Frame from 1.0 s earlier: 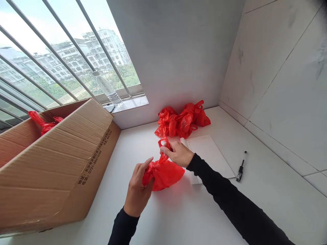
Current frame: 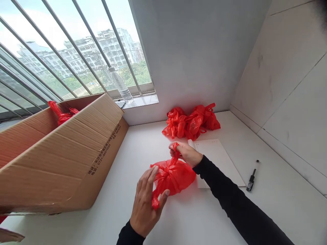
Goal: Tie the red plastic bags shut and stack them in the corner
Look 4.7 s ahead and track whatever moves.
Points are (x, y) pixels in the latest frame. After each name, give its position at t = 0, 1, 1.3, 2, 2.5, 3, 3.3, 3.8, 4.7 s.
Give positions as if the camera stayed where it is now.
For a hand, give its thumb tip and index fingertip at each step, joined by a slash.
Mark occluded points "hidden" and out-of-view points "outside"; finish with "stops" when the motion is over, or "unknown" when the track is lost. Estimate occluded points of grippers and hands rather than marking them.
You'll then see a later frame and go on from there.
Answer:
red plastic bag: (173, 176) (132, 128) stops
red plastic bag: (173, 127) (172, 124) (163, 143) (169, 163) (162, 162) (162, 164) (161, 166) stops
left hand: (161, 191)/(161, 175) (169, 128)/(167, 129) (154, 145)/(155, 151) (159, 160)/(155, 153) (144, 158)/(145, 154) (152, 161)/(148, 160) (141, 159)/(146, 161) (146, 161)/(151, 161) (149, 165)/(146, 164)
right hand: (171, 147)/(172, 148) (187, 139)/(184, 135) (186, 141)/(181, 137) (179, 154)/(177, 146) (181, 145)/(181, 138) (167, 160)/(167, 161) (166, 165)/(172, 171) (174, 165)/(174, 153) (168, 176)/(166, 175)

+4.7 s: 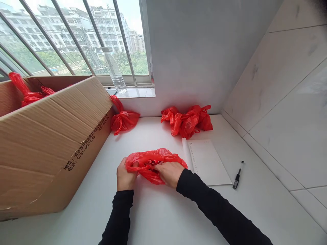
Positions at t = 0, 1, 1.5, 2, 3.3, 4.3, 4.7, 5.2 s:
red plastic bag: (155, 165) (156, 165) (157, 165) (173, 157) (196, 166) (187, 167) (177, 163) (174, 162)
left hand: (140, 162)/(136, 160) (141, 161)/(137, 159) (138, 164)/(139, 156) (137, 122)/(145, 129) (191, 151)/(184, 173) (180, 157)/(183, 152) (157, 146)/(178, 129) (137, 177)/(144, 162)
right hand: (161, 174)/(157, 173) (171, 161)/(167, 161) (169, 148)/(164, 143) (194, 129)/(192, 131) (195, 135)/(178, 138) (183, 132)/(170, 133) (171, 144)/(166, 143) (187, 137)/(188, 141)

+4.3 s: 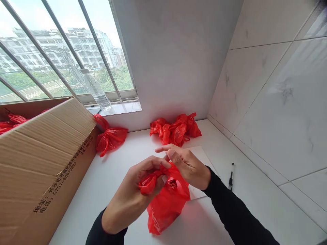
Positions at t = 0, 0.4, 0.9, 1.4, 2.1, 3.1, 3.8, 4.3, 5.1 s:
red plastic bag: (167, 199) (162, 190) (163, 183) (153, 175) (132, 133) (132, 137) stops
red plastic bag: (158, 127) (158, 127) (158, 127) (158, 127) (158, 127) (152, 126) (152, 174) (153, 171) (150, 177)
left hand: (168, 178)/(171, 173) (145, 168)/(164, 147) (127, 207)/(134, 187) (141, 169)/(145, 170) (136, 138)/(129, 132) (150, 128)/(147, 123) (131, 174)/(131, 164) (129, 175)/(128, 175) (136, 173)/(134, 177)
right hand: (168, 152)/(156, 153) (158, 165)/(154, 163) (177, 150)/(179, 154) (184, 140)/(182, 138) (183, 142)/(180, 142) (184, 151)/(181, 145) (161, 165)/(160, 162) (170, 154)/(169, 152) (160, 168)/(157, 170)

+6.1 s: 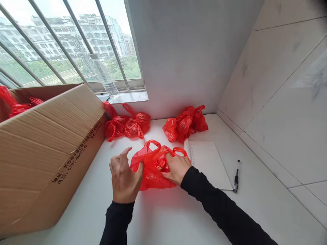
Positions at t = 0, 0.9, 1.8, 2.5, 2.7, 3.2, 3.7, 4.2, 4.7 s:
red plastic bag: (155, 167) (157, 169) (160, 169) (163, 175) (162, 169) (167, 163) (166, 169) (165, 169) (160, 166)
left hand: (141, 159)/(135, 149) (135, 159)/(143, 157) (142, 163)/(144, 152) (144, 172)/(147, 160) (137, 164)/(136, 151) (140, 131)/(143, 131) (172, 145)/(165, 161) (165, 140)/(163, 159) (170, 155)/(167, 153)
right hand: (162, 171)/(167, 158) (161, 173)/(165, 164) (177, 165)/(172, 166) (186, 176)/(181, 180) (188, 172)/(178, 156) (200, 134)/(201, 130) (176, 147)/(172, 130) (172, 145)/(173, 146) (172, 143)/(165, 134)

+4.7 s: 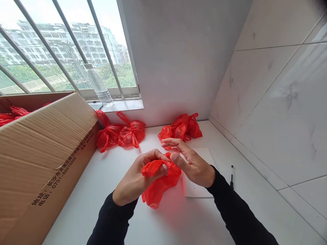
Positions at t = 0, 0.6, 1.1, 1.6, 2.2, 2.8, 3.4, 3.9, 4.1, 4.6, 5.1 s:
red plastic bag: (161, 180) (170, 180) (165, 176) (163, 177) (149, 171) (152, 171) (151, 175) (150, 174) (150, 167) (153, 137) (150, 130)
left hand: (169, 168)/(166, 166) (159, 166)/(168, 156) (151, 161)/(166, 150) (159, 158)/(166, 147) (131, 144)/(136, 149) (150, 169)/(150, 157) (137, 161)/(139, 162) (139, 161)/(130, 158) (148, 161)/(143, 154) (158, 141)/(155, 136) (156, 136)/(156, 132)
right hand: (172, 155)/(164, 146) (169, 151)/(162, 156) (169, 151)/(168, 154) (169, 149)/(170, 155) (167, 169)/(176, 174) (155, 180)/(155, 178) (161, 179)/(161, 170) (168, 170)/(165, 169) (172, 166)/(169, 163) (181, 158)/(176, 154) (181, 161)/(175, 155)

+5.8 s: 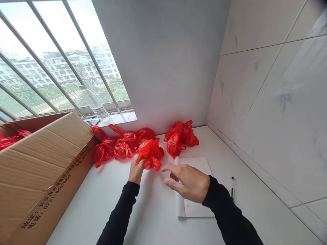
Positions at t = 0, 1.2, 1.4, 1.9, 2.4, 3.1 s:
red plastic bag: (151, 152) (146, 195) (149, 197) (152, 200) (148, 195) (145, 195)
left hand: (146, 156)/(147, 156) (125, 188)/(127, 189) (135, 190)/(131, 182) (140, 193)/(139, 182) (135, 192)/(136, 183) (114, 194)/(118, 187)
right hand: (167, 182)/(161, 174) (164, 177)/(158, 169) (152, 184)/(154, 181) (154, 187)/(152, 180) (155, 182)/(156, 178) (153, 178)/(158, 177)

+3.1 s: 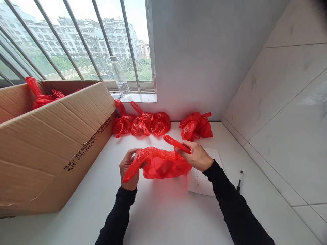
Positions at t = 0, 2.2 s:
red plastic bag: (163, 163) (165, 180)
left hand: (141, 156)/(142, 152) (144, 183)/(137, 200)
right hand: (176, 150)/(178, 151) (174, 177)/(169, 177)

